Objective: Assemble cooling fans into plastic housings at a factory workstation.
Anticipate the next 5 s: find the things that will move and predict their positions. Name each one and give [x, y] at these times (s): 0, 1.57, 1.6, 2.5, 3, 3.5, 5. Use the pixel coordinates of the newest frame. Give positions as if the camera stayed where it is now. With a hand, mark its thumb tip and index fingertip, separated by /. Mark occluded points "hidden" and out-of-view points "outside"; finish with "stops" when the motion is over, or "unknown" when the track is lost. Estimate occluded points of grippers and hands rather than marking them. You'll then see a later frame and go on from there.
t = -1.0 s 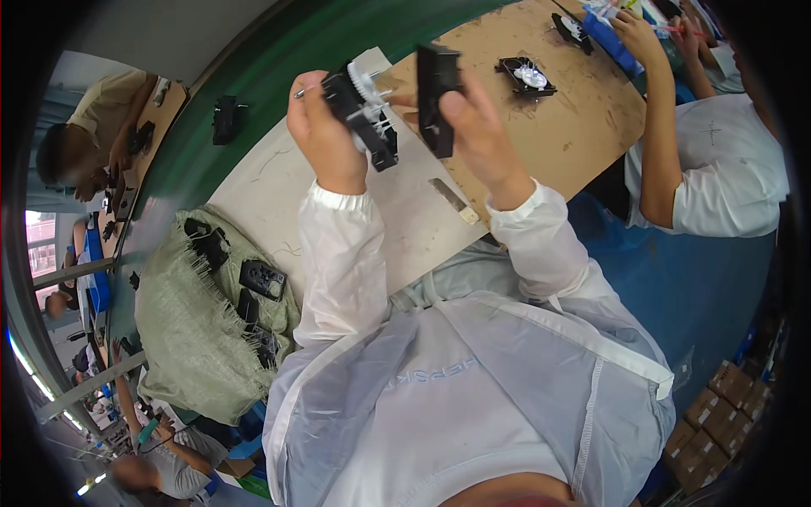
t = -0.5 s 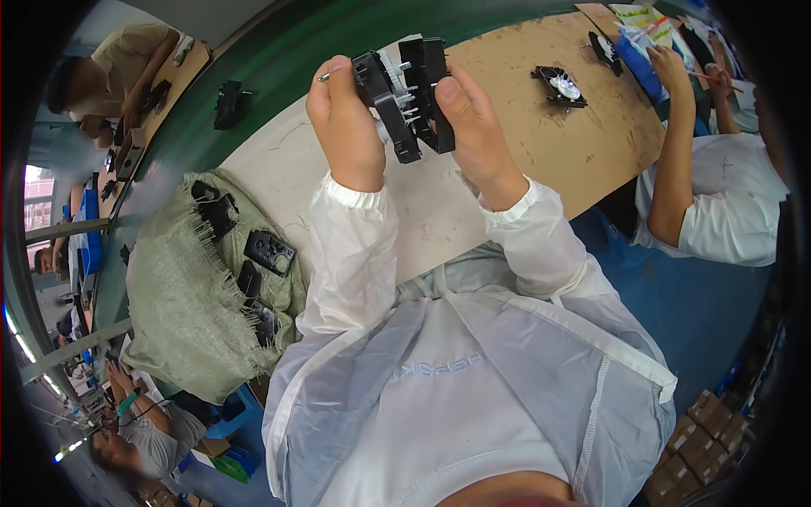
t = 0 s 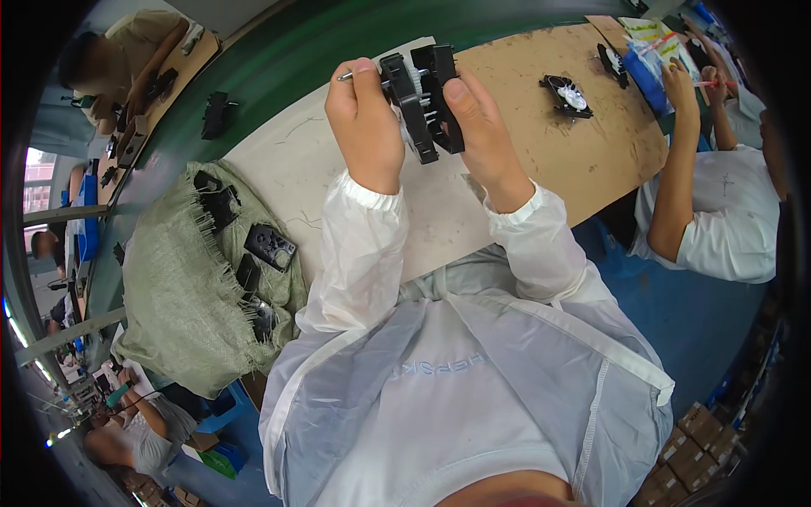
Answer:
black housing with white fan wheel: [408, 106] [301, 113] [297, 118] [321, 54] [155, 194] stops
black plastic housing cover: [441, 96] [311, 103] [307, 108] [319, 51] [153, 191] stops
black housing with white fan wheel: [566, 96] [566, 96] [566, 96] [566, 96] [566, 96] [566, 96] [396, 108]
black plastic housing cover: [270, 246] [270, 246] [270, 246] [274, 247] [502, 111] [604, 127] [432, 101]
left hand: [361, 68]/[382, 72] [330, 132]/[308, 114] [327, 135]/[304, 116] [254, 245]/[249, 236] [451, 88]/[457, 80] [499, 76]/[493, 73] [371, 77]/[374, 74]
right hand: [442, 84]/[423, 75] [316, 73]/[307, 63] [311, 72]/[301, 65] [320, 39]/[326, 28] [512, 139]/[477, 89] [606, 141]/[598, 103] [443, 91]/[413, 94]

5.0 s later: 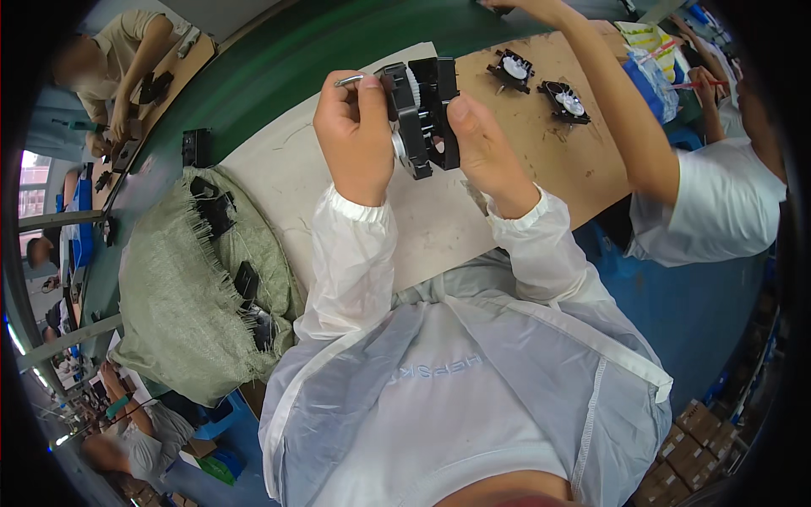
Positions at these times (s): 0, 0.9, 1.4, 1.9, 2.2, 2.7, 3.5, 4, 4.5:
black housing with white fan wheel: [404, 118] [370, 134] [351, 30] [327, 22] [327, 22] [327, 22] [227, 63] [206, 96] [208, 91]
black plastic housing cover: [440, 112] [363, 149] [349, 28] [325, 18] [325, 18] [325, 18] [226, 59] [206, 91] [207, 87]
black plastic housing cover: [246, 281] [246, 281] [247, 277] [391, 149] [525, 112] [594, 136] [562, 135] [572, 152] [538, 142]
left hand: [374, 84]/[377, 81] [394, 159]/[361, 126] [246, 293]/[240, 283] [361, 178]/[373, 139] [482, 93]/[491, 81] [389, 46]/[384, 43] [249, 77]/[235, 67] [210, 101]/[194, 92] [212, 102]/[200, 91]
right hand: [448, 100]/[416, 101] [410, 95]/[383, 91] [341, 23]/[332, 24] [408, 188]/[369, 118] [528, 133]/[505, 97] [610, 149]/[592, 116] [583, 143]/[561, 116] [592, 161]/[571, 136] [559, 148]/[535, 128]

